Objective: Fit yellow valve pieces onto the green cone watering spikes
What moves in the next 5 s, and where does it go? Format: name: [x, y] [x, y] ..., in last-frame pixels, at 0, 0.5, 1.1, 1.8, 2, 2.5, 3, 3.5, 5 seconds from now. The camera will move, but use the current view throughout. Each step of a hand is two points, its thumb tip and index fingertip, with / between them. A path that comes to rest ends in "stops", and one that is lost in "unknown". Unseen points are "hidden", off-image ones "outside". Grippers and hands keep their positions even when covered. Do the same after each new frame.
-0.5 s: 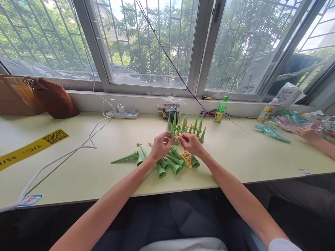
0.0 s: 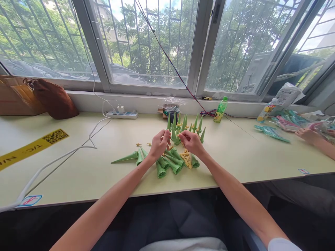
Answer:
green cone watering spike: [173, 133] [174, 139] [174, 142] [175, 134] [175, 135] [175, 138] [173, 135] [174, 136] [176, 142]
left hand: [170, 131]/[172, 137] [174, 133]/[172, 139] [177, 138]/[173, 134] [171, 130]/[171, 135] [171, 130]/[173, 145] [175, 134]/[176, 147] [177, 139]/[175, 143] [179, 141]/[176, 142] [178, 140]/[173, 136]

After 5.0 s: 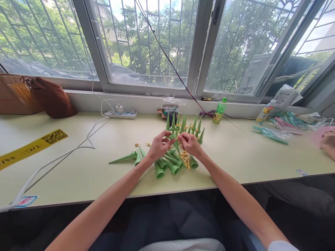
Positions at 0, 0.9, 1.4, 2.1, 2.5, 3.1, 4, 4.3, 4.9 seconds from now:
green cone watering spike: [175, 143] [173, 137] [175, 139] [176, 138] [176, 137] [177, 143] [174, 138] [174, 136] [174, 140]
left hand: [177, 140]/[172, 137] [172, 131]/[174, 144] [174, 136]/[176, 144] [176, 141]/[178, 137] [175, 135]/[175, 141] [178, 140]/[174, 145] [178, 141]/[174, 138] [177, 139]/[174, 144] [175, 136]/[174, 144]

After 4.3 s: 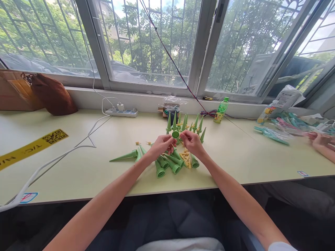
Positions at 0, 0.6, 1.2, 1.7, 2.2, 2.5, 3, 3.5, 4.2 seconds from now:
green cone watering spike: [175, 135] [175, 139] [175, 134] [176, 136] [177, 140] [177, 142] [177, 139] [176, 137] [176, 145]
left hand: [178, 138]/[175, 143] [176, 135]/[175, 143] [179, 141]/[175, 142] [178, 138]/[177, 132] [178, 137]/[175, 140] [179, 140]/[176, 136] [179, 141]/[177, 139] [177, 139]/[178, 138] [178, 138]/[174, 136]

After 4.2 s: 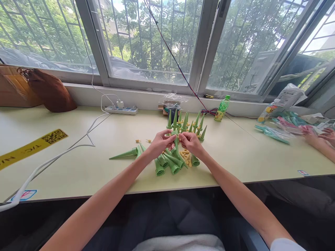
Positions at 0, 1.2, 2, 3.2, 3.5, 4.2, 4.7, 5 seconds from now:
green cone watering spike: [176, 143] [171, 145] stops
yellow valve stem: [178, 136] [176, 138] [171, 138] [169, 137] [169, 135] [171, 137] stops
left hand: [179, 136]/[175, 134] [179, 138]/[177, 137] [176, 139]/[174, 136] [171, 137]/[172, 134] [168, 135]/[172, 134] [171, 138]/[172, 138] stops
right hand: [179, 135]/[184, 142] [175, 138]/[183, 145] [179, 141]/[184, 146] [183, 142]/[183, 145] [187, 138]/[187, 141] [186, 141]/[186, 144] [181, 140]/[181, 143] [180, 139]/[180, 141]

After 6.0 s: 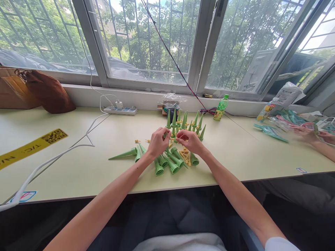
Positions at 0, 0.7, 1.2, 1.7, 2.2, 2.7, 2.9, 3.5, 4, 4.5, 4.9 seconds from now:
right hand: [177, 139]/[178, 139] [174, 141]/[177, 140] [174, 141]/[176, 138] [175, 141]/[175, 136] [174, 140]/[174, 137] [174, 141]/[174, 139] [174, 140]/[175, 141] [173, 142]/[178, 146] [174, 140]/[176, 145] [174, 140]/[179, 147] [174, 141]/[173, 139]

